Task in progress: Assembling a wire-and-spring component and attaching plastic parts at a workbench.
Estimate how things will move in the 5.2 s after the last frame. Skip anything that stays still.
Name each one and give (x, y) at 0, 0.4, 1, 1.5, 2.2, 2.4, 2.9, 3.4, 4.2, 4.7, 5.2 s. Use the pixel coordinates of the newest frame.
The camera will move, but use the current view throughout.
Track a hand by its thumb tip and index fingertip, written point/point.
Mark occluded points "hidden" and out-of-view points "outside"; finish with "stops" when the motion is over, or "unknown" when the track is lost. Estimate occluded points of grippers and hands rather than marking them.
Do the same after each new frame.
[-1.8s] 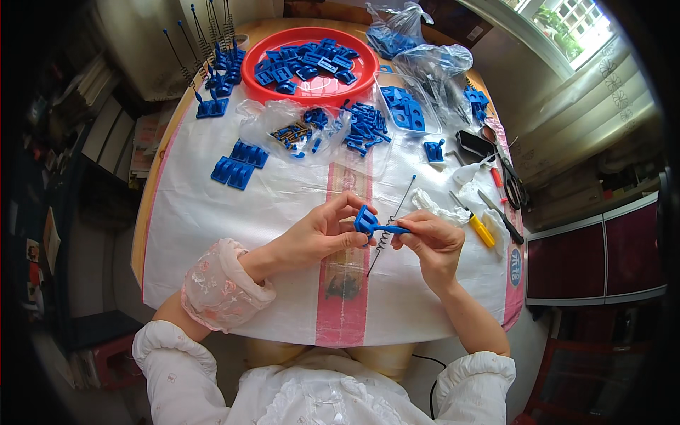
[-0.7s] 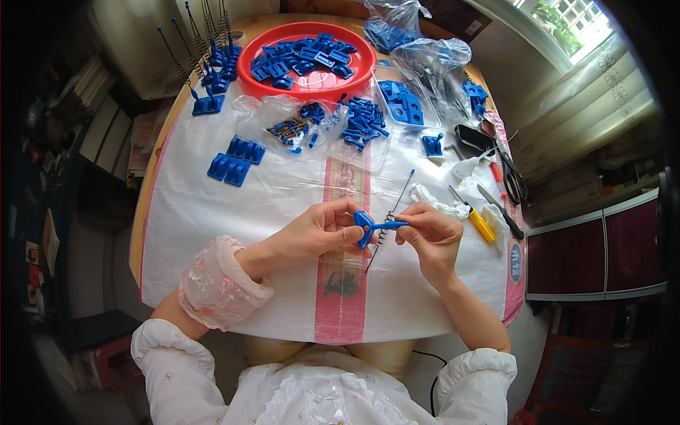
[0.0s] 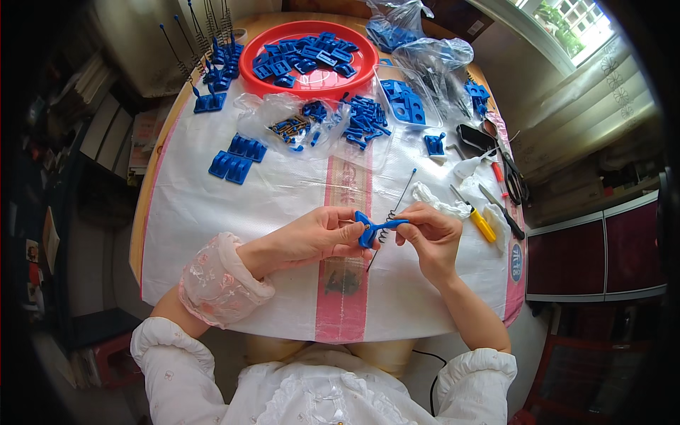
left hand: (363, 224)/(377, 230) (362, 226)/(376, 229) (364, 227)/(374, 227) (365, 228)/(375, 227) (365, 233)/(375, 213) (365, 234)/(376, 214) (366, 232)/(375, 217) (364, 236)/(374, 209) (364, 237)/(374, 210) (365, 228)/(373, 226) unknown

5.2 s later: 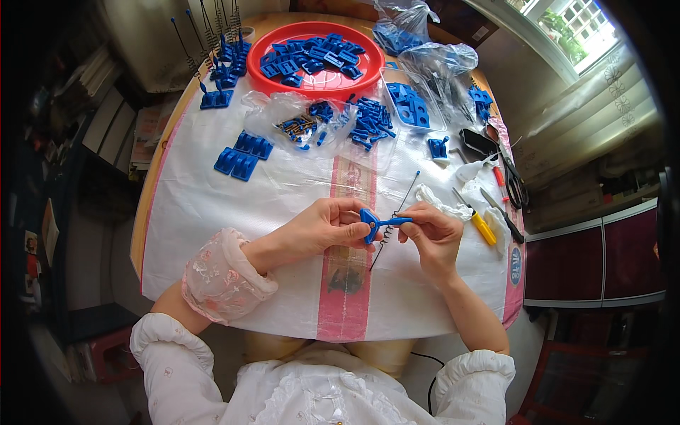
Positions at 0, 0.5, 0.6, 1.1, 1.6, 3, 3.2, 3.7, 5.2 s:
blue plastic base with hinged stem: (370, 224) (370, 224) (370, 224) (371, 225) (372, 221) (348, 217) (360, 222) stops
small blue plastic sleeve: (402, 221) (402, 221) (402, 221) (403, 221) (402, 220) (411, 203) (395, 226) (380, 236) (360, 194)
black coiled spring wire with blue tip: (390, 228) (390, 228) (390, 228) (390, 228) (390, 228) (390, 228) (390, 228) (390, 228) (421, 188)

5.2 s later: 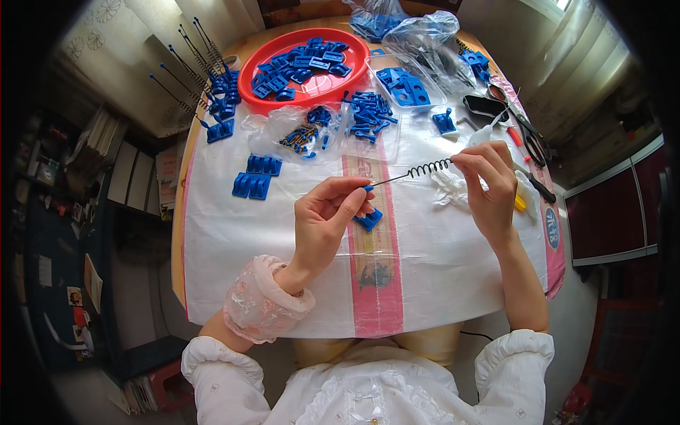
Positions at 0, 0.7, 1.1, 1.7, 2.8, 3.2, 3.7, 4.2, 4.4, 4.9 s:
small blue plastic sleeve: (368, 188) (366, 184) (365, 183) (365, 182) (361, 180) (358, 178) (368, 185) (375, 192) (393, 158) (391, 177)
black coiled spring wire with blue tip: (428, 168) (429, 167) (429, 167) (430, 168) (427, 172) (425, 173) (412, 182) (407, 187) (423, 163) (417, 188)
left hand: (358, 193)/(366, 181) (359, 189)/(365, 180) (356, 188)/(362, 179) (359, 186)/(363, 180) (349, 181)/(358, 174) (348, 180)/(356, 172) (361, 189)/(365, 180) (371, 203)/(371, 181) (365, 191)/(351, 164) (373, 228)/(361, 197)
right hand: (462, 163)/(460, 159) (462, 165)/(461, 162) (461, 166)/(460, 163) (463, 166)/(460, 162) (469, 174)/(462, 167) (463, 174)/(459, 170) (443, 182)/(445, 183) (440, 187)/(440, 184) (453, 176)/(454, 173) (448, 202)/(448, 201)

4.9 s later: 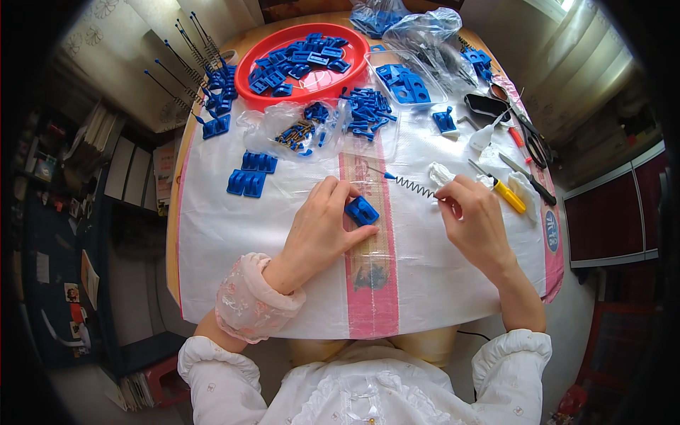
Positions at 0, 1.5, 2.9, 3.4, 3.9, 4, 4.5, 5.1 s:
blue plastic base with hinged stem: (361, 211) (371, 208) (357, 190) (365, 204) (367, 213) (362, 208) (349, 202) (348, 202)
small blue plastic sleeve: (389, 176) (388, 191) stops
black coiled spring wire with blue tip: (415, 188) (413, 203) stops
white plastic glue bottle: (481, 138) (492, 150) (470, 156) (472, 156) (475, 159) (474, 159) (469, 163) (465, 169)
left hand: (369, 229)/(357, 196) (376, 228)/(368, 196) (369, 205)/(360, 178) (373, 225)/(369, 194) (370, 228)/(369, 199) (368, 224)/(364, 196) (355, 217)/(348, 193) (354, 215)/(349, 192)
right hand: (446, 203)/(446, 202) (476, 146)/(485, 139) (480, 145)/(476, 154) (481, 144)/(479, 155) (482, 146)/(482, 155) (481, 146)/(481, 155) (477, 150)/(473, 159) (473, 159)/(469, 165)

